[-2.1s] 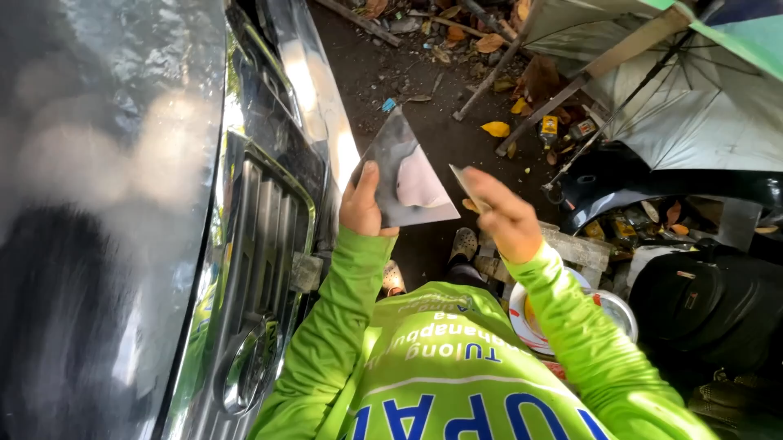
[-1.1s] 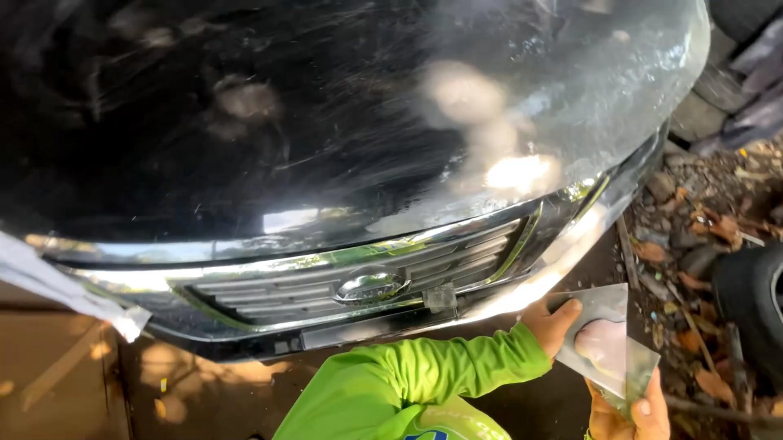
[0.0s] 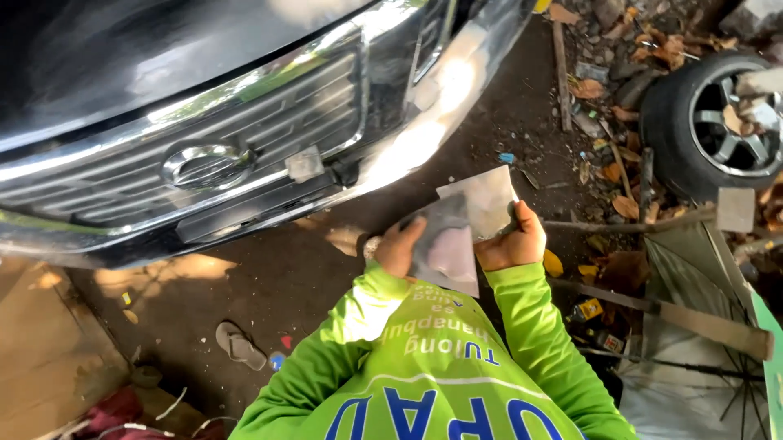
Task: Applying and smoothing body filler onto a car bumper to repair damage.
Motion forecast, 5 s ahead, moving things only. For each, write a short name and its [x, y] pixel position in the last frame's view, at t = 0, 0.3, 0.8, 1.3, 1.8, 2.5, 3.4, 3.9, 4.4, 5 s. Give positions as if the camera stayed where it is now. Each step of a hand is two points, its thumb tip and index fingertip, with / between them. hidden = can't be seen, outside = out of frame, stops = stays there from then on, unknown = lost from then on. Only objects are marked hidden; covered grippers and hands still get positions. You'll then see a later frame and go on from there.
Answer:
flat metal filler spreader: [440, 248] [482, 233] [510, 200] [438, 149] [357, 128] [353, 124] [359, 126] [432, 78] [483, 111] [500, 86]
flat metal filler spreader: [483, 199] [507, 189] [526, 155] [451, 143] [362, 100] [355, 103] [360, 105] [429, 48] [491, 68] [482, 45]
left hand: [414, 222]/[415, 219] [463, 207]/[473, 208] [484, 170]/[493, 178] [405, 119]/[418, 122] [335, 111]/[342, 111] [334, 111]/[341, 117] [339, 113]/[345, 118] [406, 75]/[407, 76] [450, 95]/[461, 99] [469, 92]/[481, 83]
right hand: [519, 204]/[496, 188] [542, 214]/[530, 207] [506, 235]/[492, 234] [443, 178]/[438, 172] [393, 70]/[393, 61] [351, 43]/[357, 26] [366, 42]/[367, 33] [447, 105]/[442, 92] [536, 87]/[510, 84] [479, 115]/[483, 98]

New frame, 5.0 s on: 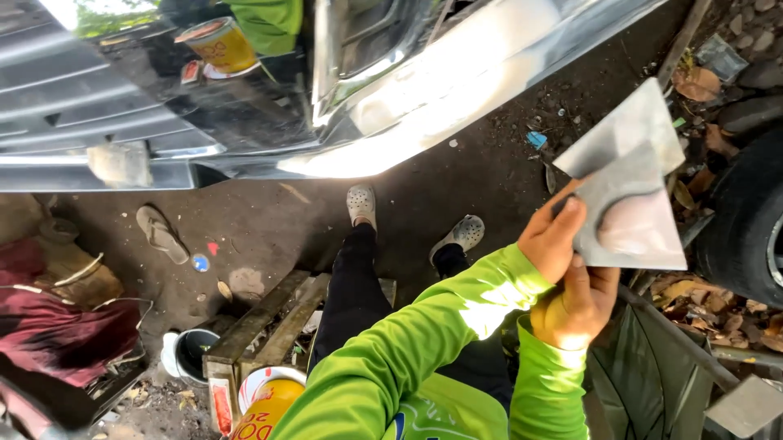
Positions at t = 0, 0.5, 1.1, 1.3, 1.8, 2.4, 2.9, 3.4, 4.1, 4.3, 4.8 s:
flat metal filler spreader: [626, 214] [716, 273] [705, 285] [702, 267] [577, 212] [552, 200] [530, 220] [527, 155] [529, 114] [530, 92] [538, 99]
flat metal filler spreader: [624, 132] [596, 198] [542, 202] [525, 192] [497, 193] [491, 178] [475, 184] [381, 230] [383, 237] stops
left hand: [572, 198]/[596, 180] [551, 207]/[563, 178] [514, 205]/[515, 169] [491, 189]/[510, 161] [473, 184]/[480, 175] [465, 165]/[473, 145] [449, 204]/[456, 174] [346, 234]/[356, 199] [347, 237]/[363, 214] stops
right hand: [575, 254]/[590, 220] [690, 316]/[721, 287] [775, 326]/[753, 285] [782, 313]/[765, 244] [608, 264]/[608, 204] [543, 259]/[560, 216] [492, 265]/[498, 231] [533, 203]/[538, 152] [490, 162]/[490, 130] [488, 145]/[491, 106] [494, 152]/[498, 115]

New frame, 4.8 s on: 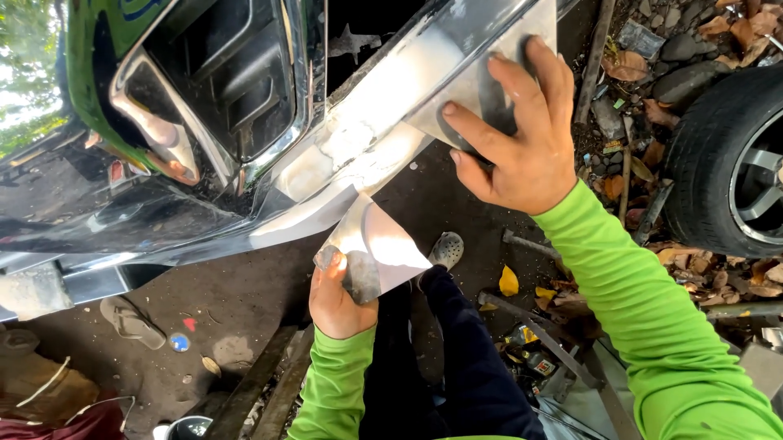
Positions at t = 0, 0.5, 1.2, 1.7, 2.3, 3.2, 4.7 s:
flat metal filler spreader: [489, 86] [496, 101] [472, 215] [555, 165] [444, 127] [372, 70] [382, 84]
flat metal filler spreader: [372, 248] [373, 248] [415, 228] [434, 170] [293, 184] [317, 213] [309, 230]
left hand: [333, 257]/[347, 234] [337, 258]/[346, 232] [371, 232]/[377, 207] [394, 182]/[396, 146] [251, 199]/[240, 155] [267, 214]/[281, 184] [264, 229]/[278, 197]
right hand: [459, 146]/[453, 109] [465, 150]/[458, 127] [497, 285]/[486, 237] [545, 226]/[551, 175] [495, 98]/[442, 102] [396, 32]/[368, 49] [405, 48]/[381, 62]

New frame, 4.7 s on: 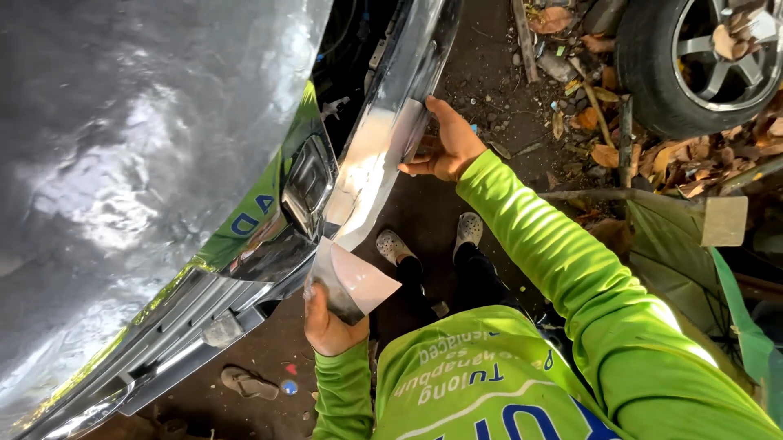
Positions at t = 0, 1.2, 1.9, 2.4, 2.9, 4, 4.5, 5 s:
flat metal filler spreader: [414, 132] [420, 151] [418, 164] [400, 142] [401, 137] [584, 196] [586, 200] outside
flat metal filler spreader: [350, 280] [349, 287] [338, 299] [346, 320] [358, 326] [504, 308] [512, 318] [543, 322]
left hand: [311, 285]/[325, 253] [312, 289]/[324, 258] [298, 309]/[318, 270] [323, 334]/[324, 308] [319, 340]/[332, 305] [472, 301]/[487, 272] [477, 303]/[495, 282] [502, 301]/[518, 280]
right hand: [430, 99]/[413, 110] [438, 128]/[417, 139] [438, 146]/[415, 136] [424, 119]/[399, 130] [426, 112]/[400, 126] [625, 187]/[590, 182] [641, 192]/[619, 190] outside

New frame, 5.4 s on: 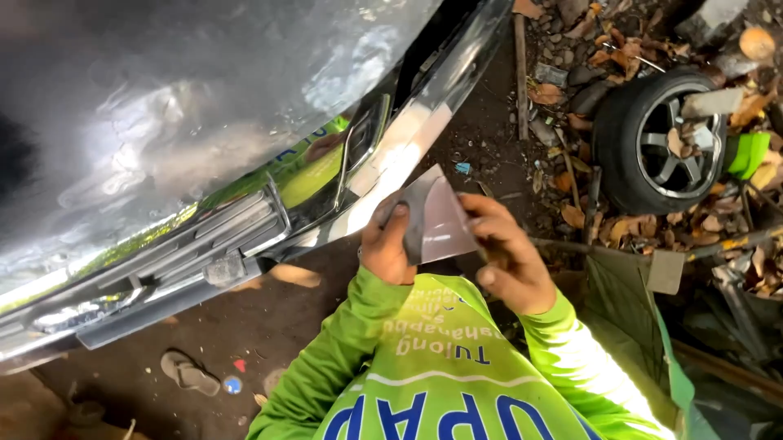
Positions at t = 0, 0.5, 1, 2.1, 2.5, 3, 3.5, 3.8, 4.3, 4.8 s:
flat metal filler spreader: [471, 226] [494, 199] [531, 211] [419, 202] [403, 94] [405, 83] [400, 75] [413, 84] [384, 85] [373, 92]
flat metal filler spreader: [431, 218] [426, 204] [522, 195] [325, 204] [316, 242] [321, 237] stops
left hand: [401, 210]/[408, 191] [397, 208]/[399, 187] [504, 219]/[515, 192] [298, 228]/[293, 201] [277, 247]/[284, 224] [284, 241]/[292, 221] stops
right hand: [483, 275]/[475, 229] [489, 238]/[493, 191] [504, 266]/[499, 232] [436, 227]/[427, 194] [399, 141]/[382, 115] [403, 131]/[388, 108] [400, 117]/[385, 96] [413, 132]/[394, 107] [388, 129]/[370, 107] [379, 142]/[357, 117]

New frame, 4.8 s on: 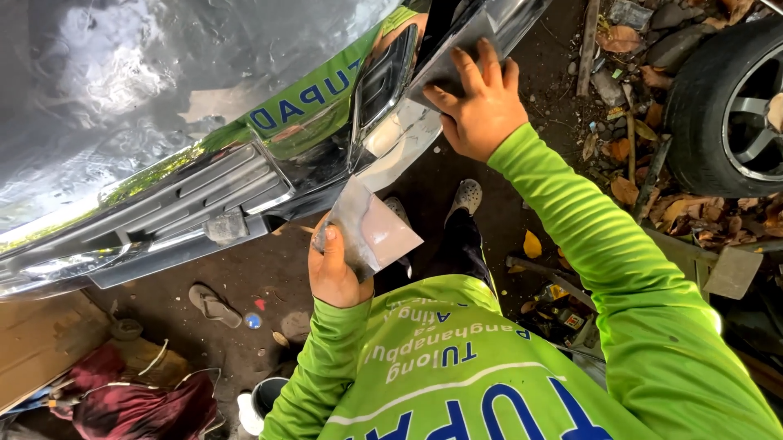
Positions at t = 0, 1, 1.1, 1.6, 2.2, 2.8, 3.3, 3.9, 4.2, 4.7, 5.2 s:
flat metal filler spreader: [453, 61] [456, 88] [446, 98] [450, 88] [436, 83] [428, 61] [431, 65] [415, 73] [380, 84] [346, 96] [334, 108]
flat metal filler spreader: [369, 227] [362, 235] [363, 235] [361, 235] [360, 237] [361, 239] [365, 234] [359, 238] [349, 253] [342, 256] [350, 235]
left hand: [332, 228]/[346, 204] [323, 237]/[337, 214] [324, 237]/[338, 215] [323, 238]/[334, 215] [325, 239]/[335, 217] [326, 241]/[336, 219] [328, 236]/[339, 212] [322, 240]/[333, 214] [311, 261]/[321, 237] [306, 268]/[306, 248] [313, 241]/[321, 222]
right hand: [449, 121]/[429, 90] [449, 146]/[430, 123] [438, 148]/[418, 125] [445, 147]/[423, 120] [432, 141]/[408, 115] [426, 121]/[403, 91] [428, 126]/[404, 101] [412, 124]/[394, 110] [389, 136]/[371, 124] [353, 138]/[343, 129] [343, 140]/[337, 128]

